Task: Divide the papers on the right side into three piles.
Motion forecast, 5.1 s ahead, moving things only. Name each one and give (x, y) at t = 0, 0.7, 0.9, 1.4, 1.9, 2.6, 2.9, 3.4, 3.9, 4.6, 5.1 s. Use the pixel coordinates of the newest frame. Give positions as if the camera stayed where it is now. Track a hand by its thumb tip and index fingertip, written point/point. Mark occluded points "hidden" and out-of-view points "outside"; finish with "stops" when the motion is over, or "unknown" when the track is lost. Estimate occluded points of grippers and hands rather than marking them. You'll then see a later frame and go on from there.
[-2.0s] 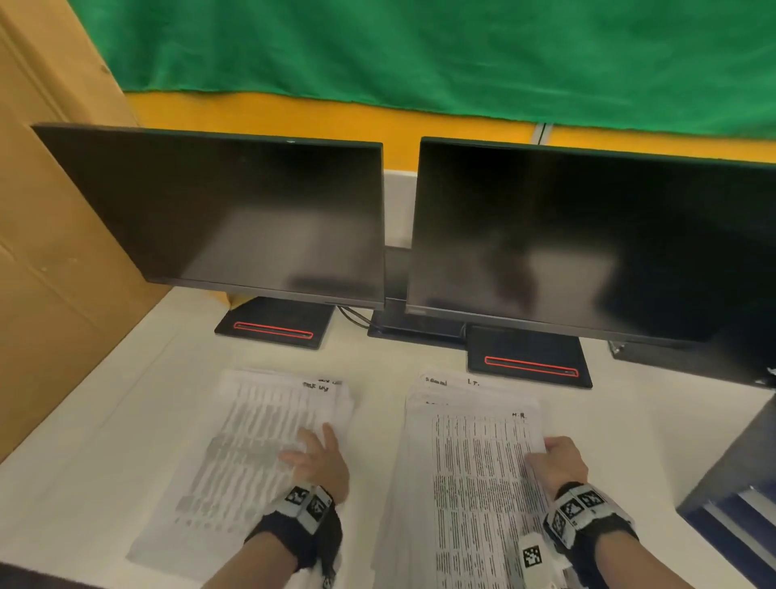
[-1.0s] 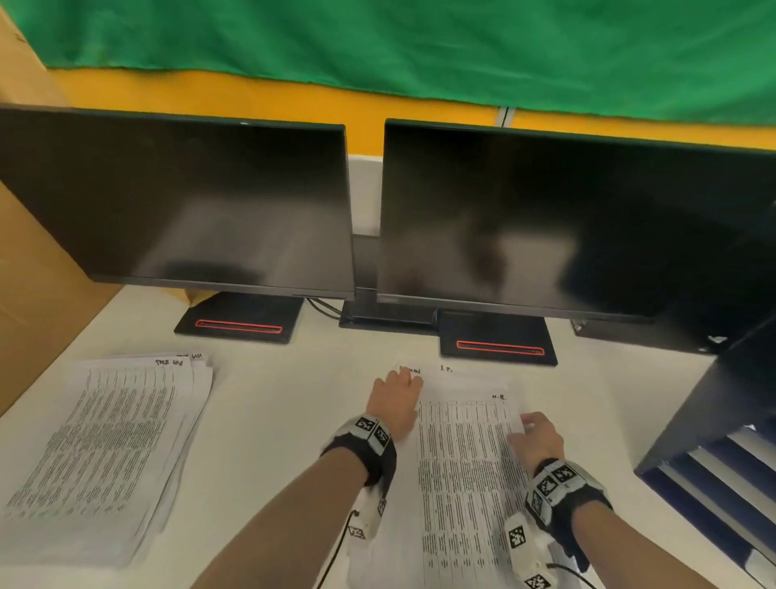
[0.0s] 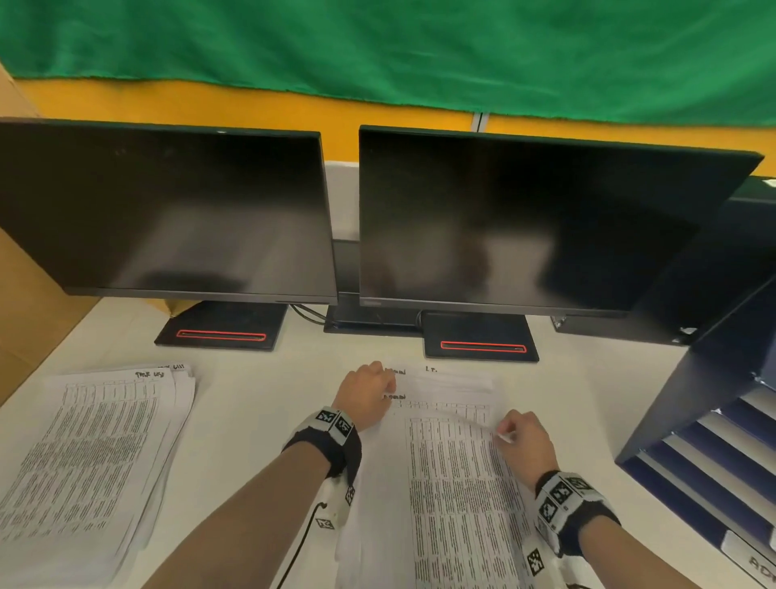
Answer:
bunch of printed sheets marked H.R.: (458, 498) (452, 498) (447, 502) (449, 505) (446, 506) (440, 493) (428, 488) (302, 472) (263, 479) stops
printed sheets marked Admin: hidden hidden hidden hidden hidden hidden hidden (447, 483) (446, 484) (439, 492) (438, 495)
left hand: (390, 388)/(392, 384) (397, 407)/(402, 410) (394, 404)/(400, 414) (395, 414)/(406, 425) (383, 406)/(383, 391) (392, 405)/(376, 369) (368, 402)/(362, 388) (229, 391)/(239, 395) (232, 386)/(252, 361) (401, 404)/(394, 398) (408, 412)/(423, 404)
right hand: (499, 439)/(499, 439) (490, 431)/(484, 430) (485, 429)/(476, 423) (486, 436)/(477, 435) (488, 436)/(478, 431) (482, 422)/(496, 410) (477, 427)/(489, 428) (507, 425)/(481, 407) (504, 423)/(474, 402) (492, 440)/(473, 422) (482, 433)/(474, 426)

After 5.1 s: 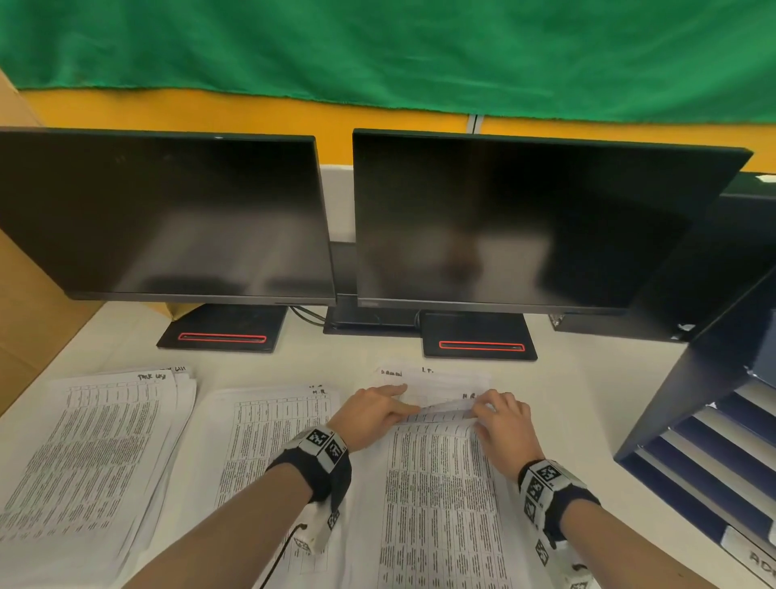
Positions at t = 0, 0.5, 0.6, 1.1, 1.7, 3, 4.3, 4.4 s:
thick stack of mixed printed papers: (434, 488) (434, 489) (434, 490) (438, 490) (454, 495) (444, 494) stops
printed sheet marked H.R.: (446, 391) (446, 391) (446, 391) (446, 405) (415, 398) (262, 485) stops
printed sheets marked Admin: (436, 493) (438, 493) (437, 495) (443, 495) (461, 496) (453, 500) stops
left hand: (406, 411)/(421, 402) (409, 392)/(412, 402) (392, 383)/(399, 382) (405, 391)/(396, 395) (385, 364)/(389, 363) (390, 389)/(388, 396) (398, 388)/(397, 385) (388, 389)/(390, 377)
right hand: (480, 432)/(472, 424) (473, 422)/(462, 419) (472, 423)/(461, 421) (485, 431)/(471, 426) (507, 425)/(485, 403) (476, 431)/(464, 425) (469, 426)/(462, 427) (470, 433)/(462, 431)

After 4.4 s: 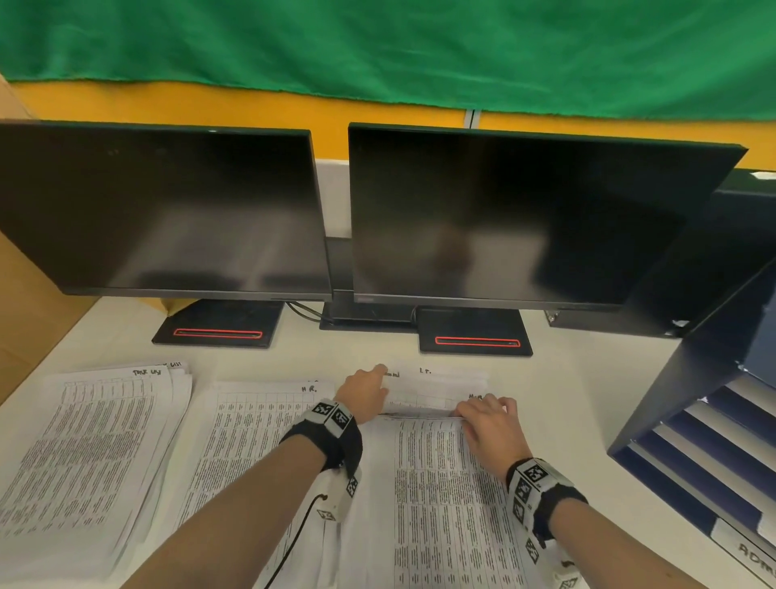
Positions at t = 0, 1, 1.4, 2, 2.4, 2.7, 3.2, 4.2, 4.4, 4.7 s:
printed sheet marked H.R.: (439, 401) (373, 396) (260, 459) (250, 466) stops
left hand: (384, 384)/(386, 373) (332, 336)/(347, 331) (206, 393)/(205, 388) (391, 393)/(394, 383) (388, 396)/(393, 399) (403, 417)/(400, 417) (399, 401)/(404, 405) (395, 388)/(388, 387) (397, 379)/(394, 382) (405, 404)/(395, 385)
right hand: (465, 428)/(457, 426) (489, 421)/(474, 419) (477, 423)/(459, 418) (473, 436)/(454, 425) (468, 440)/(454, 427) (468, 440)/(453, 428) (476, 428)/(462, 398) (480, 436)/(465, 425) (480, 427)/(465, 420) (479, 424)/(463, 418)

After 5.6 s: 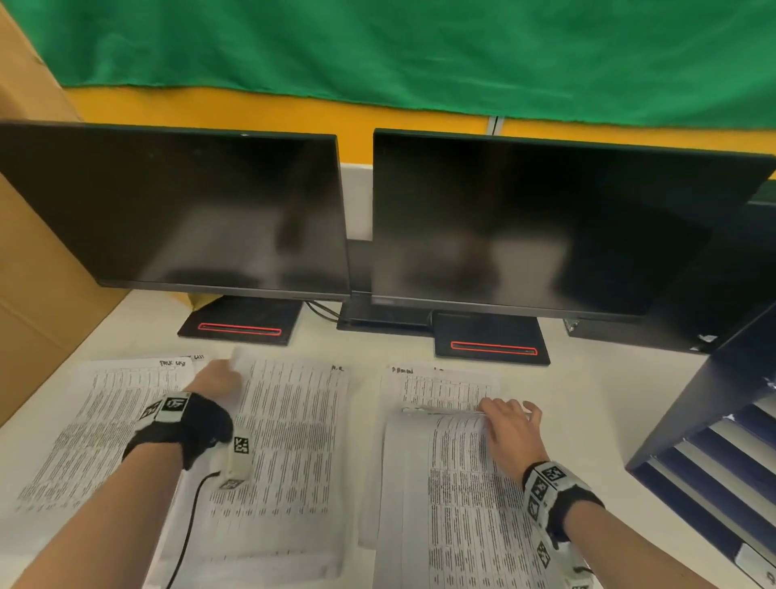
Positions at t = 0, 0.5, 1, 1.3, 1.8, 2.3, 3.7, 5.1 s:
thick stack of mixed printed papers: (458, 488) (456, 485) (454, 483) (451, 485) (448, 483) (444, 485) (436, 492) (418, 496)
printed sheet marked H.R.: (276, 449) (262, 457) stops
printed sheets marked Admin: (466, 495) (464, 492) (463, 490) (463, 493) (452, 482) (446, 485) (580, 501) (578, 482)
left hand: (237, 365)/(236, 375) (404, 374)/(414, 355) (409, 388)/(399, 394) (412, 384)/(403, 388) (408, 403)/(400, 392) (386, 412)/(384, 396) (414, 447)/(406, 394) (372, 423)/(385, 426)
right hand: (492, 424)/(478, 416) (485, 427)/(471, 419) (480, 433)/(469, 421) (479, 424)/(464, 410) (470, 396)/(461, 393) (495, 442)/(511, 440) (491, 440)/(514, 424) (496, 425)/(493, 415)

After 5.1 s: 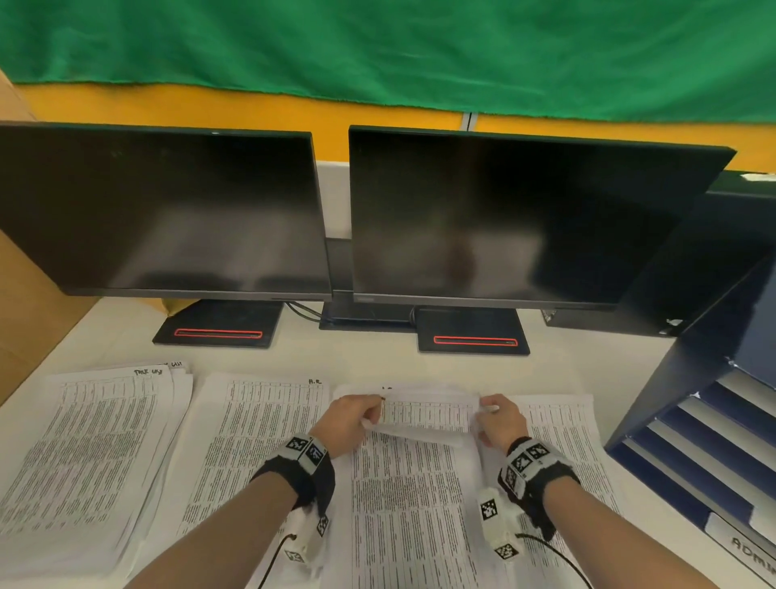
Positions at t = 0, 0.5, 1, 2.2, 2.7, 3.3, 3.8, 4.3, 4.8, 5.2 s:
printed sheet marked Admin: hidden (419, 410) (416, 399) (534, 473) (560, 469) stops
right hand: (481, 415)/(477, 406) (467, 405)/(465, 398) (459, 389)/(464, 402) (549, 437)/(581, 400) (464, 403)/(456, 405) (449, 403)/(461, 397) (456, 394)/(460, 404) (451, 402)/(461, 408) (443, 398)/(441, 418) (452, 404)/(459, 392)

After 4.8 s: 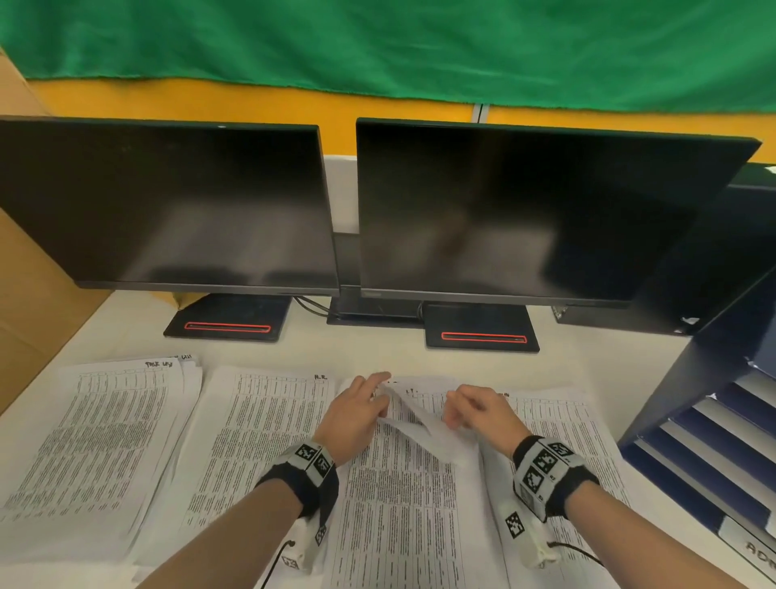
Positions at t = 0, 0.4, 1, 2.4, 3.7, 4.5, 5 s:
printed sheet marked I.T.: hidden (428, 403) (428, 398) (572, 468) (572, 468) hidden hidden
printed sheet marked I.T.: hidden hidden hidden hidden (425, 398) (540, 468) (559, 465)
right hand: (450, 394)/(448, 415) (459, 401)/(466, 389) (463, 375)/(461, 385) (463, 392)/(459, 379) (447, 386)/(450, 379) (577, 410)/(594, 386) (454, 390)/(452, 389)

